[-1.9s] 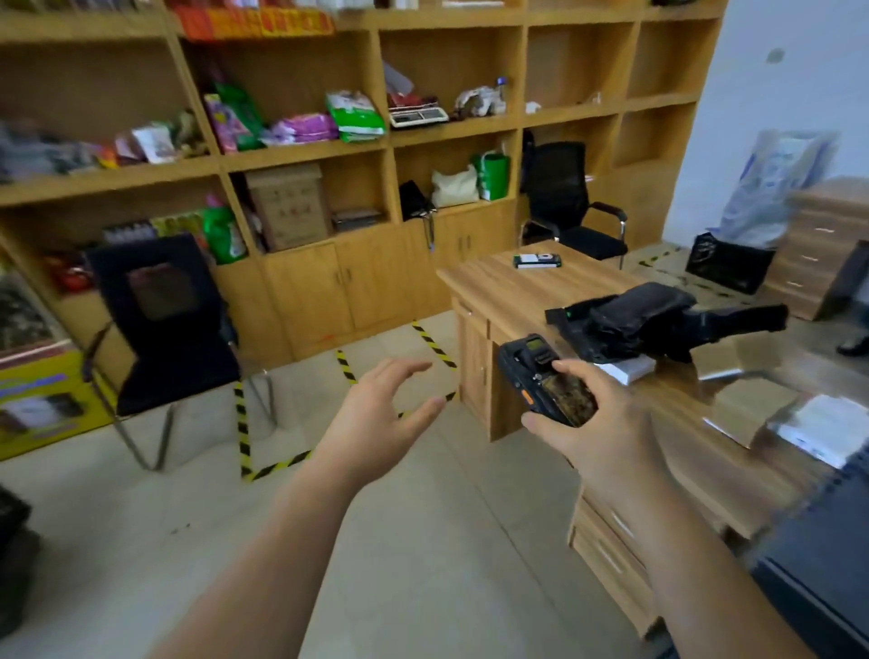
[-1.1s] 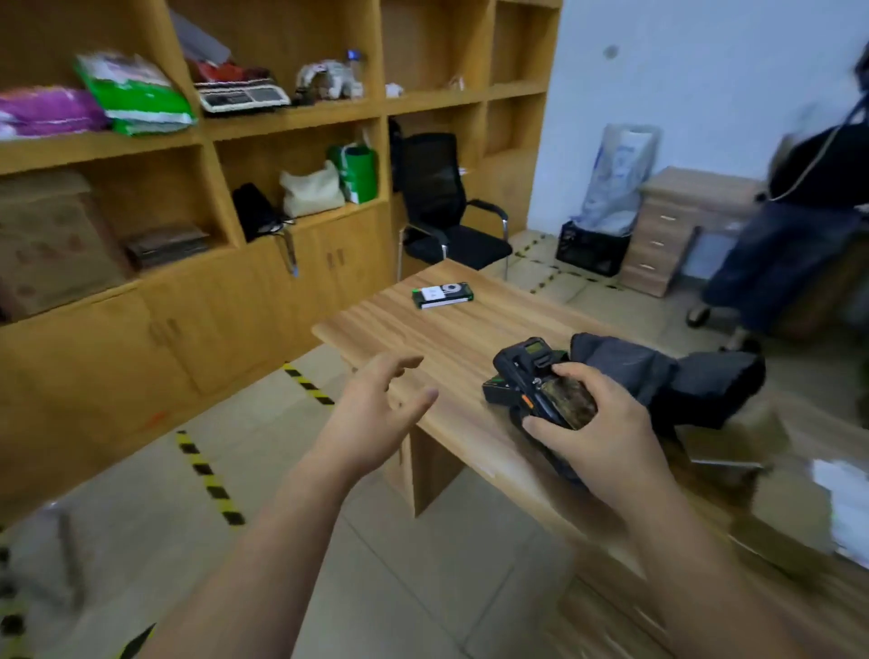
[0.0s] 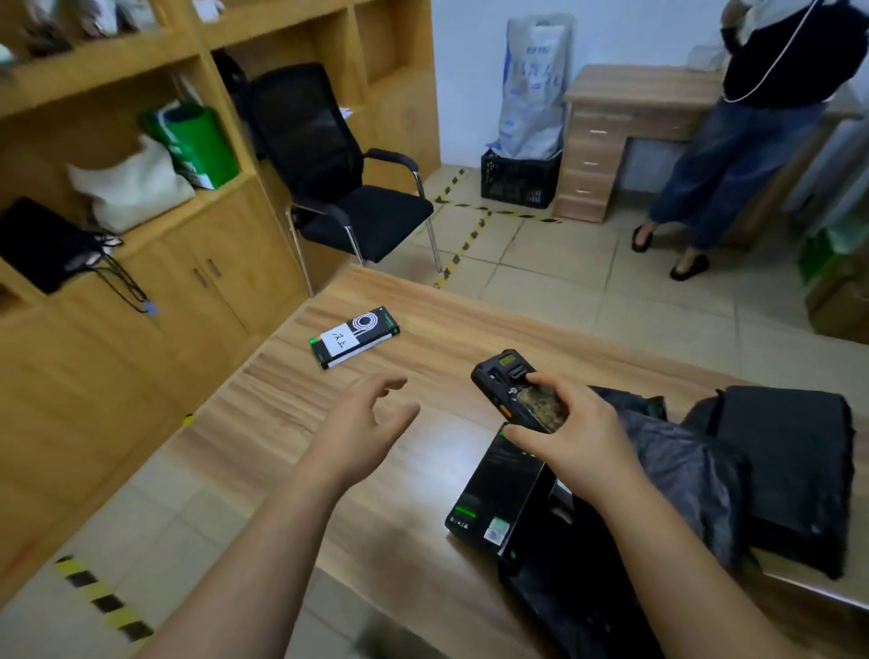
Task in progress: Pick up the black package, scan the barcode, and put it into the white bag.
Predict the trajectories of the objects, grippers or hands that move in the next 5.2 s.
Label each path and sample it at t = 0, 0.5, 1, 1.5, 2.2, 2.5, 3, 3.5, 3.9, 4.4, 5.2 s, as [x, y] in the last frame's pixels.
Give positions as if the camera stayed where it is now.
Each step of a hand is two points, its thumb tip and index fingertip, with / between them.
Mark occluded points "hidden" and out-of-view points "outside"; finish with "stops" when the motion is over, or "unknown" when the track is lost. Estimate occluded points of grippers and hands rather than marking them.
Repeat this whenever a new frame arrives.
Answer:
black handheld barcode scanner: [520, 393] [416, 334] [418, 351] [409, 332] [378, 279] [338, 265] [299, 217] [476, 489] hidden hidden hidden
slim black box with white labels: [354, 337] [354, 337] [373, 330] [368, 322] [345, 200] [316, 178] [278, 178] [451, 322] outside hidden hidden
left hand: [415, 404]/[409, 381] [346, 334]/[343, 321] [360, 355]/[355, 328] [345, 331]/[348, 328] [336, 247]/[333, 230] [307, 225]/[305, 206] [269, 200]/[275, 187] [438, 345]/[449, 337] outside unknown
right hand: [507, 432]/[523, 377] [400, 357]/[423, 328] [400, 367]/[429, 345] [392, 351]/[419, 325] [364, 306]/[387, 270] [319, 292]/[348, 252] [274, 245]/[311, 204] [422, 480]/[511, 484] unknown

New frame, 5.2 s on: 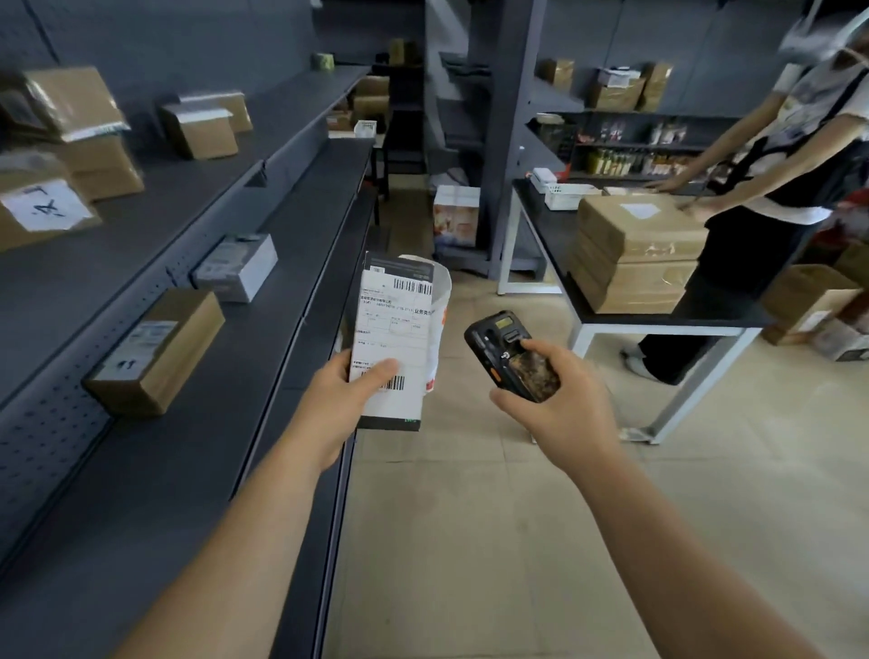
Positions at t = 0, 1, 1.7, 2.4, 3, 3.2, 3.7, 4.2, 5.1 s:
black handheld barcode scanner: [512, 357] [492, 217] [451, 225] [437, 259] [438, 272] [435, 270] [429, 239] [393, 154] [355, 289]
slim black box with white labels: [392, 342] [444, 203] [415, 229] [416, 279] [417, 328] [409, 320] [409, 320] hidden hidden
left hand: [394, 362]/[392, 349] [441, 218]/[439, 215] [414, 241]/[412, 240] [413, 284]/[411, 286] [413, 328]/[409, 335] [410, 316]/[404, 320] [404, 253]/[402, 254] [376, 164]/[368, 160] [399, 357]/[366, 361]
right hand: [492, 391]/[517, 339] [484, 230]/[493, 211] [448, 233]/[454, 224] [435, 263]/[439, 259] [434, 277]/[440, 269] [431, 275]/[437, 268] [426, 246]/[430, 237] [397, 167]/[390, 151] [387, 314]/[339, 283]

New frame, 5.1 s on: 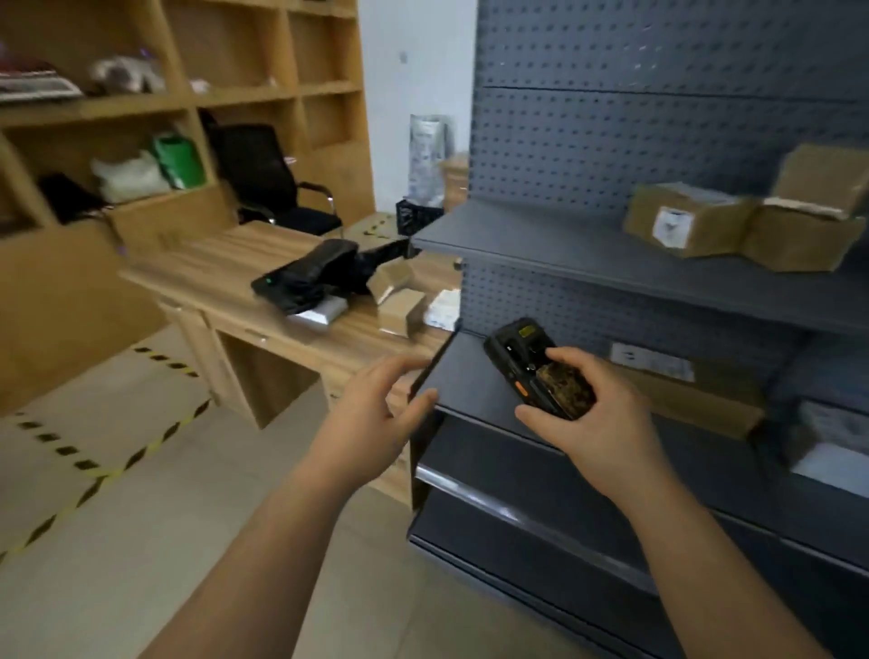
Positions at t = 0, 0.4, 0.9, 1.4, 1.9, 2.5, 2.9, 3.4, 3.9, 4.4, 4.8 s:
black handheld barcode scanner: [539, 371] [286, 304] [119, 255] [179, 230] [273, 238] [324, 234] [314, 237] [296, 228] [292, 231] [279, 196] [247, 174]
black box with green stripe: hidden [287, 276] [287, 276] [287, 276] [287, 276] [287, 276] [294, 277] [284, 264] [288, 265] [281, 200] [248, 157]
left hand: [436, 391]/[434, 359] [195, 344]/[189, 323] [39, 296]/[25, 280] [108, 241]/[113, 233] [221, 240]/[229, 234] [273, 246]/[275, 242] [279, 274]/[274, 269] [272, 252]/[273, 252] [270, 264]/[273, 256] [259, 202]/[258, 197] [232, 171]/[229, 161]
right hand: [519, 415]/[540, 353] [278, 337]/[285, 290] [116, 286]/[115, 245] [170, 251]/[181, 222] [260, 253]/[279, 231] [312, 243]/[329, 231] [303, 245]/[319, 233] [287, 235]/[303, 224] [279, 237]/[299, 229] [268, 206]/[285, 192] [236, 184]/[251, 169]

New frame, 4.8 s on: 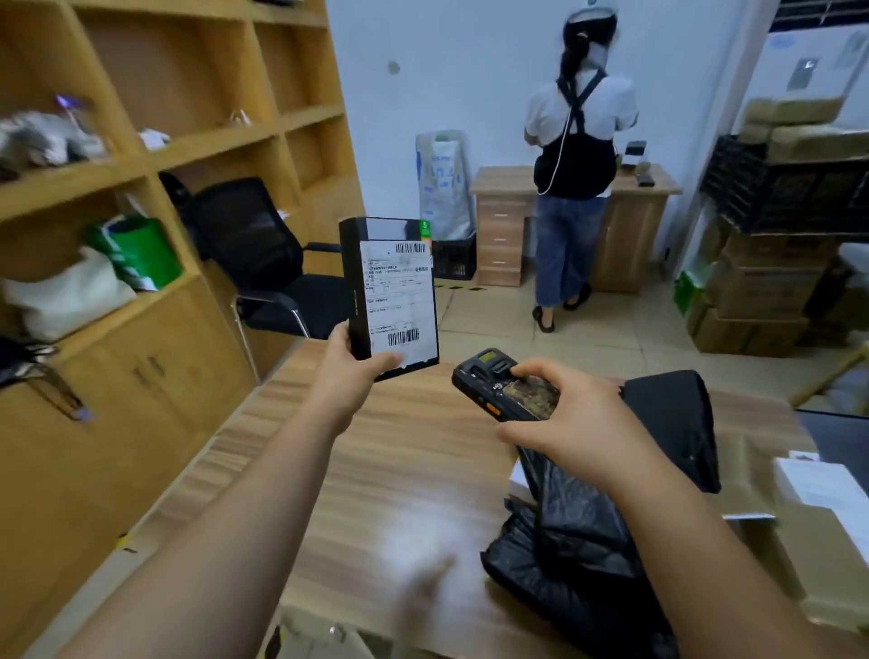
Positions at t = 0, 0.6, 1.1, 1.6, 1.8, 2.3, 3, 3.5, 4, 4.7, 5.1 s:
black handheld barcode scanner: [506, 390] [427, 393] [439, 366] outside hidden hidden hidden hidden hidden hidden hidden
black box with green stripe: [391, 296] [339, 279] [387, 311] [772, 518] outside hidden hidden hidden hidden hidden hidden
left hand: [400, 354]/[374, 326] [334, 336]/[311, 307] [357, 328]/[346, 312] [729, 536]/[711, 493] outside unknown
right hand: [495, 430]/[504, 369] [419, 435]/[429, 372] [414, 401]/[446, 350] outside unknown

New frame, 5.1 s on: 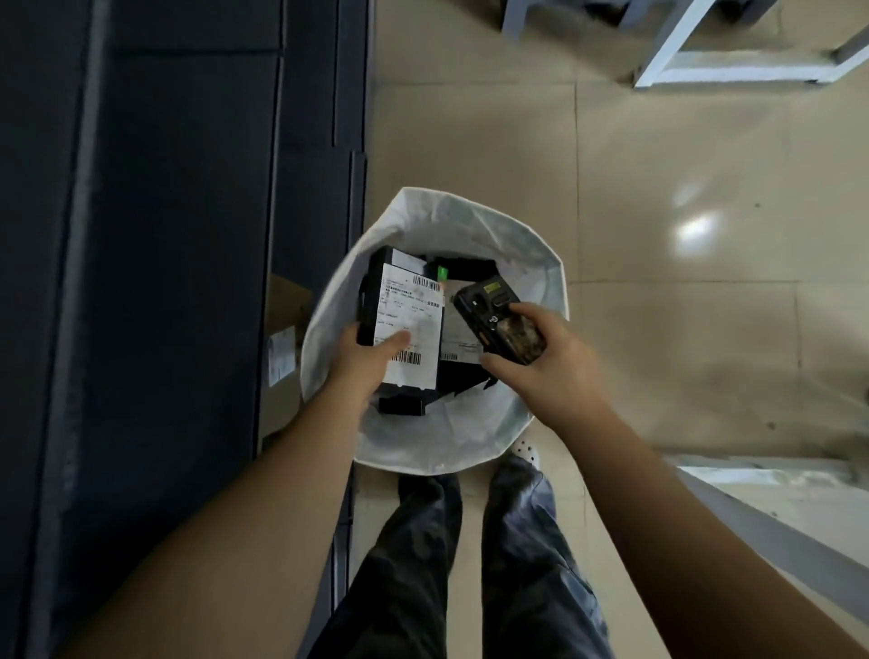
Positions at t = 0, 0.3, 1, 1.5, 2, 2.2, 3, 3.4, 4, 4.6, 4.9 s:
black handheld barcode scanner: [500, 322] [496, 308] [496, 308] [494, 270] hidden hidden hidden hidden hidden hidden hidden
black box with green stripe: [403, 322] [390, 317] [389, 324] [386, 327] [386, 327] [386, 327] hidden hidden hidden hidden hidden
left hand: [408, 333]/[395, 324] [402, 326]/[384, 324] [385, 329]/[376, 326] [359, 387]/[330, 344] unknown
right hand: [482, 357]/[510, 304] [483, 334]/[505, 291] [480, 338]/[501, 290] [487, 337]/[491, 239] unknown

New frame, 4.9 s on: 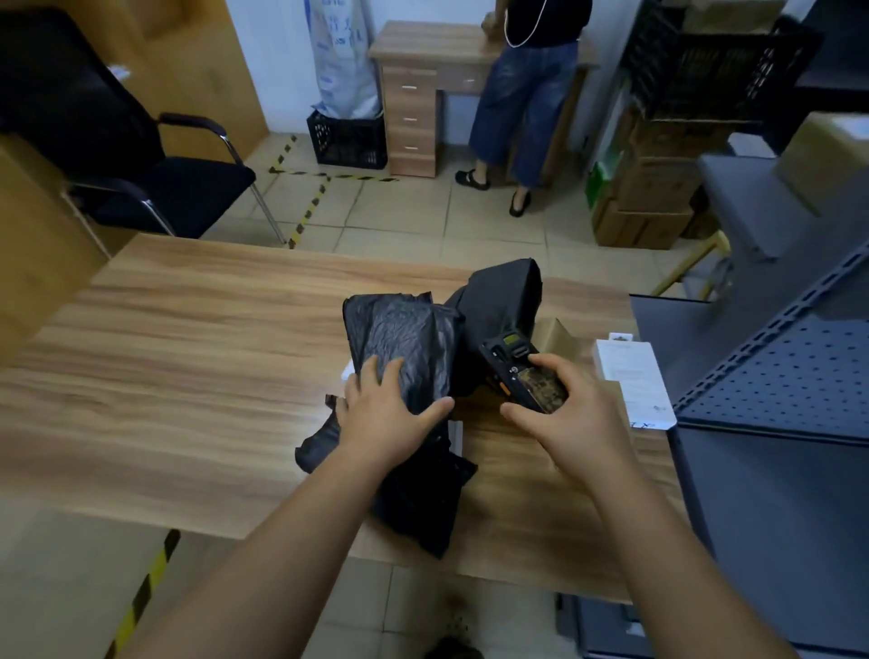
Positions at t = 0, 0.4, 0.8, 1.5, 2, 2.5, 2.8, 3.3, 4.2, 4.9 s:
black handheld barcode scanner: [524, 374] [517, 353] [502, 337] [522, 342] [500, 223] [429, 201] [383, 188] [249, 177] outside hidden
black plastic-wrapped package: [405, 360] [406, 351] [391, 309] [401, 314] [379, 193] [313, 132] [279, 137] [155, 125] [828, 594] hidden
left hand: [450, 395]/[396, 353] [435, 392]/[386, 340] [397, 318]/[388, 310] [414, 336]/[375, 297] [382, 230]/[346, 200] [327, 182]/[283, 146] [292, 181]/[245, 146] [163, 144]/[139, 126] [841, 651]/[804, 527] unknown
right hand: [501, 406]/[525, 355] [499, 379]/[518, 337] [482, 364]/[504, 322] [501, 368]/[526, 329] [480, 260]/[503, 207] [418, 246]/[433, 191] [373, 235]/[388, 179] [232, 224]/[256, 158] outside unknown

